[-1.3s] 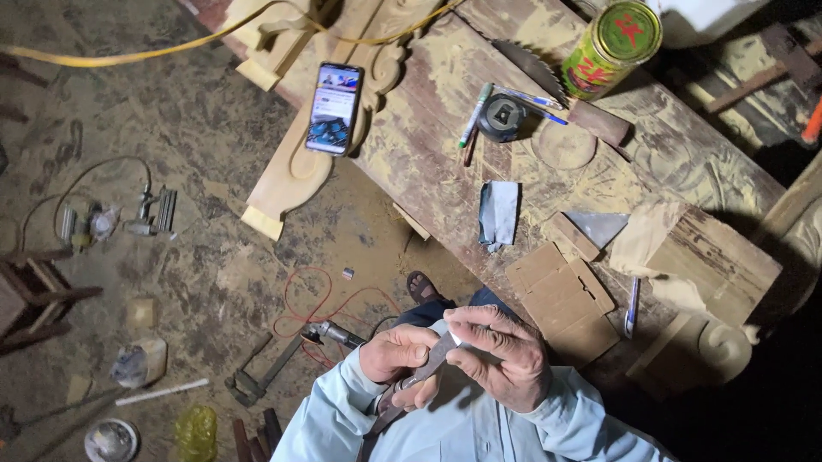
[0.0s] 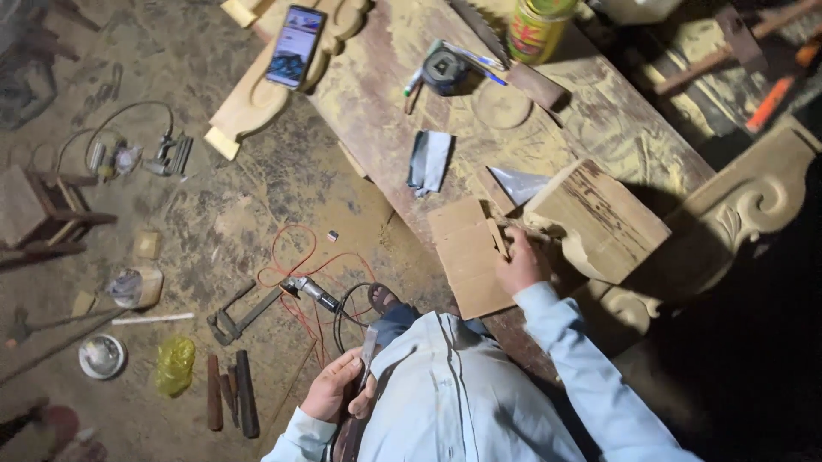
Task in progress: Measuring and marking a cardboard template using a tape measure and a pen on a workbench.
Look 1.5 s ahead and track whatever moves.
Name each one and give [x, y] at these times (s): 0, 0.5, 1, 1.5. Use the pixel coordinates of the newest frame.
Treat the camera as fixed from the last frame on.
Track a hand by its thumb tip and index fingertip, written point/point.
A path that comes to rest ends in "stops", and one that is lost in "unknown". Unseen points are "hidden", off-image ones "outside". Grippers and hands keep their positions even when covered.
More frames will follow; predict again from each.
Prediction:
wooden-handled chisel: [356, 391] [332, 389] [253, 383] [194, 416]
brown cardboard piece: [471, 258] [435, 278] [338, 300] [312, 254]
left hand: [360, 361]/[378, 353] [353, 342]/[351, 338] [273, 343]/[265, 356] [150, 396]/[165, 378]
right hand: [501, 256]/[501, 239] [464, 285]/[465, 277] [350, 315]/[350, 285] [306, 259]/[304, 248]

